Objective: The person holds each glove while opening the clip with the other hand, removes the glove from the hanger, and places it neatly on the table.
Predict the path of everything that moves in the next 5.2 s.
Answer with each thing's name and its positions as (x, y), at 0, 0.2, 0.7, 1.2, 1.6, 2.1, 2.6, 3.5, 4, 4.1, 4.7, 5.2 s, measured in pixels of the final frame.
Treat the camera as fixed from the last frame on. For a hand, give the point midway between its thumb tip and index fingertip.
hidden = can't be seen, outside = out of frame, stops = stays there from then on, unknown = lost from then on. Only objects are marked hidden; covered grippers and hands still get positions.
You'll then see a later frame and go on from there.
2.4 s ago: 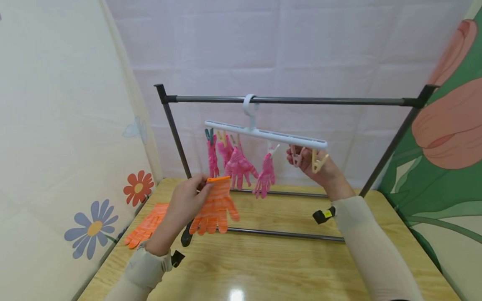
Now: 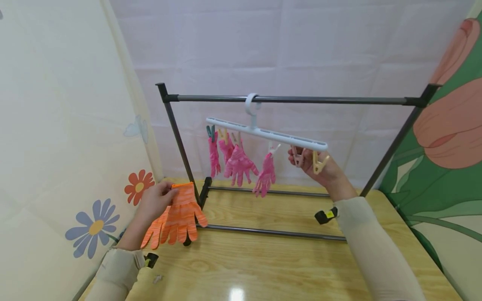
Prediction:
left hand: (179, 191) (176, 194) (175, 198) (176, 198) (176, 201) (178, 202) (182, 204) (179, 197) (176, 194) (176, 194) (177, 189) (178, 184)

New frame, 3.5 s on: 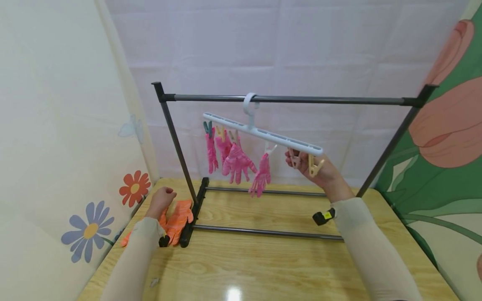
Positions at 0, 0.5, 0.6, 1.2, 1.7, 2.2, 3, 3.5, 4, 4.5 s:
left hand: (175, 194) (172, 191) (172, 191) (173, 186) (174, 181) (179, 178) (201, 175) (214, 174) (231, 174) (245, 175)

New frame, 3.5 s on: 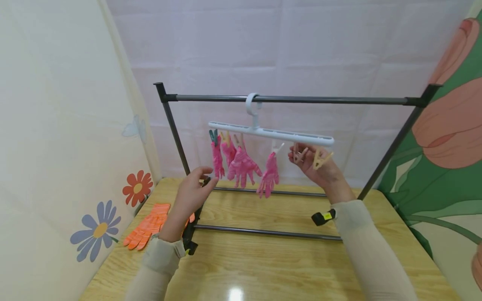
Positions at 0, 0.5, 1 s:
left hand: (219, 175) (235, 175) (249, 176)

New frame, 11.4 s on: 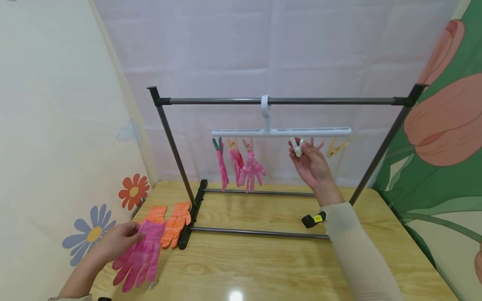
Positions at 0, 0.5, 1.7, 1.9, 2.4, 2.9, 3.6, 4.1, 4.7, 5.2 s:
pink knit glove: (143, 253) (141, 263) (141, 270) (141, 271) (143, 271) (143, 271) (139, 269) stops
left hand: (146, 239) (139, 248) (134, 258) (134, 258) (137, 257) (138, 256) (137, 246) (144, 238) (149, 235) (156, 232)

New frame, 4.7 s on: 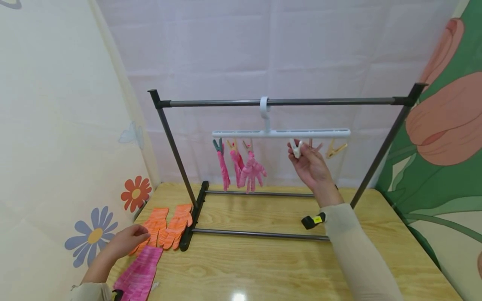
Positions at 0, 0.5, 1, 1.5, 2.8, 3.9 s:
left hand: (150, 236) (158, 233) (169, 230) (178, 225) (197, 216) (211, 208)
right hand: (303, 143) (302, 144) (297, 150) (288, 159) (263, 156) (252, 148)

